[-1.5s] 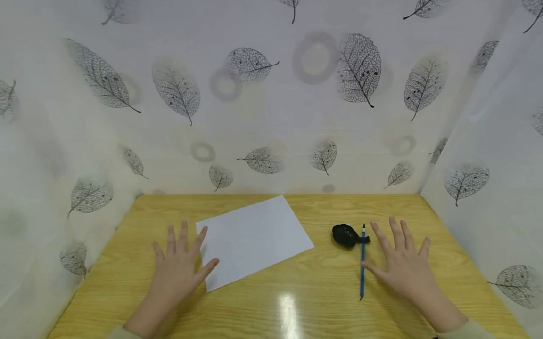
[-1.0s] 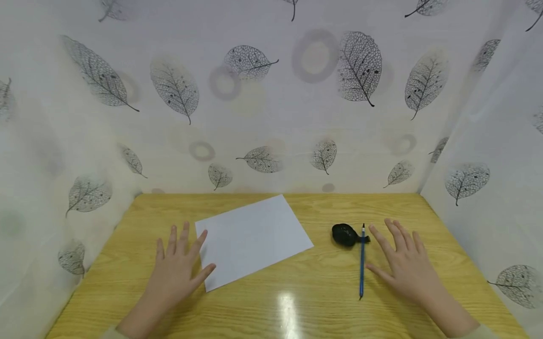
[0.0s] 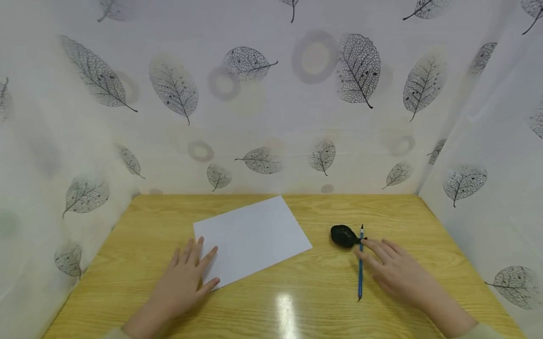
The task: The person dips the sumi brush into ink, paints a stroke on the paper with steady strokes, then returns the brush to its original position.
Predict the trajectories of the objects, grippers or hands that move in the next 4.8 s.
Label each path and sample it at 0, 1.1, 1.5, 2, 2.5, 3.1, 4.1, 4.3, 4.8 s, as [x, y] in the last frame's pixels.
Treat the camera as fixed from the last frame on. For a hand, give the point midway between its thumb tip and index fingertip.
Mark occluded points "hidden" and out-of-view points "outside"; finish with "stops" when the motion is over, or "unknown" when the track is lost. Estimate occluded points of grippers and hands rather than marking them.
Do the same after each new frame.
white sheet of paper: [249, 241] [250, 241] [254, 240] [262, 244] [269, 247] [274, 249] stops
blue sumi brush: [361, 262] [361, 262] [361, 262] [361, 262] [361, 262] [360, 260] [360, 245] [360, 242] [361, 237]
left hand: [217, 264] [217, 270] [218, 269] [221, 269] [227, 266] [232, 266] [236, 267] stops
right hand: [363, 265] [356, 265] [358, 265] [359, 266] [359, 267] [358, 265] [361, 248] [361, 244] [361, 236]

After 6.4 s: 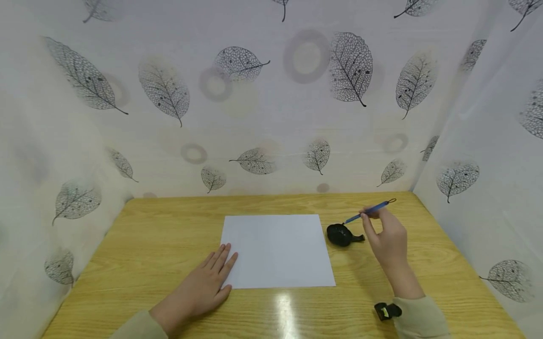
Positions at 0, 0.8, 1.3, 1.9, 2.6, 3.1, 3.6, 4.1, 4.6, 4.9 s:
blue sumi brush: [366, 213] [370, 217] [370, 220] [367, 219] [368, 220] [376, 219] [383, 219] [387, 218] [382, 213] [377, 211]
right hand: [363, 212] [371, 214] [369, 218] [367, 218] [368, 219] [375, 218] [383, 217] [387, 217] [383, 211] [377, 209]

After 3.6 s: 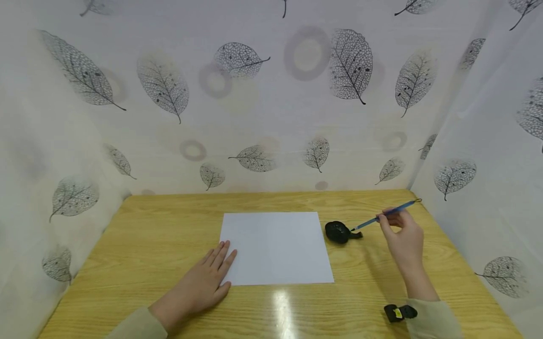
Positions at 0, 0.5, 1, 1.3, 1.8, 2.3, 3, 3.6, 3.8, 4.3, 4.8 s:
blue sumi brush: [381, 217] [385, 216] [381, 211] [376, 208] [361, 205] [346, 202] [321, 206] [308, 206] [304, 207] [290, 210] [279, 213]
right hand: [382, 215] [385, 214] [381, 209] [376, 207] [362, 203] [346, 201] [321, 204] [307, 204] [303, 205] [289, 208] [277, 212]

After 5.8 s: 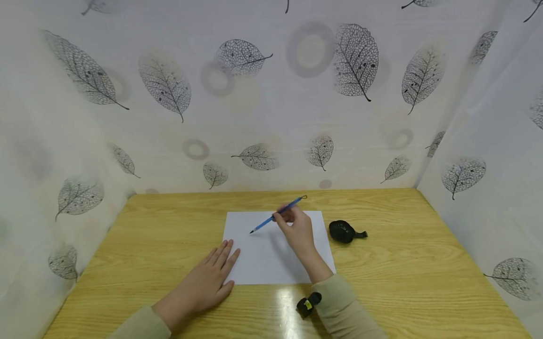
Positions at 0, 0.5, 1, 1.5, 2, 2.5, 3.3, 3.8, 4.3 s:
blue sumi brush: [276, 216] [275, 218] [275, 220] [276, 219] [277, 219] [278, 219] [288, 218] [296, 217] [302, 217]
right hand: [275, 214] [275, 217] [275, 218] [276, 219] [276, 218] [278, 217] [289, 216] [296, 215] [302, 215]

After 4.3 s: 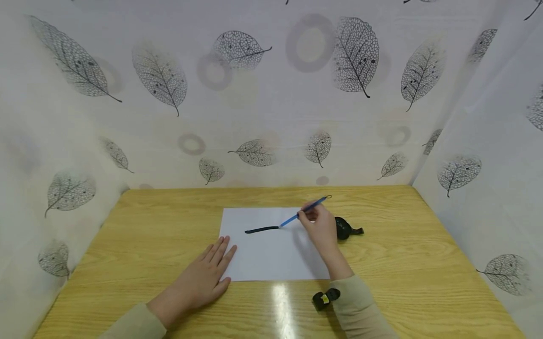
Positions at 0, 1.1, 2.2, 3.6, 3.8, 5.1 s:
blue sumi brush: [300, 214] [316, 216] [324, 217] [325, 214] [326, 212] [339, 201]
right hand: [300, 212] [315, 214] [323, 216] [325, 212] [325, 210] [336, 201]

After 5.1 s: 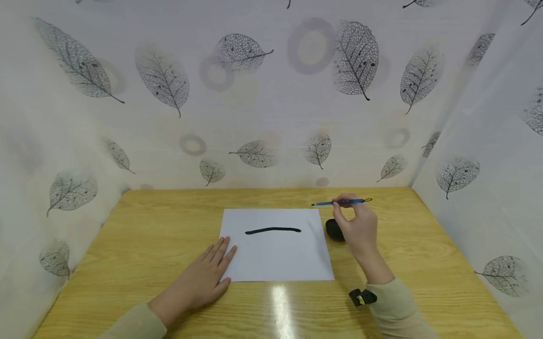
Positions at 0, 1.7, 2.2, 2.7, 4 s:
blue sumi brush: [339, 202] [353, 223] [354, 226] [357, 234] [357, 251]
right hand: [336, 202] [350, 221] [354, 225] [356, 234] [357, 256]

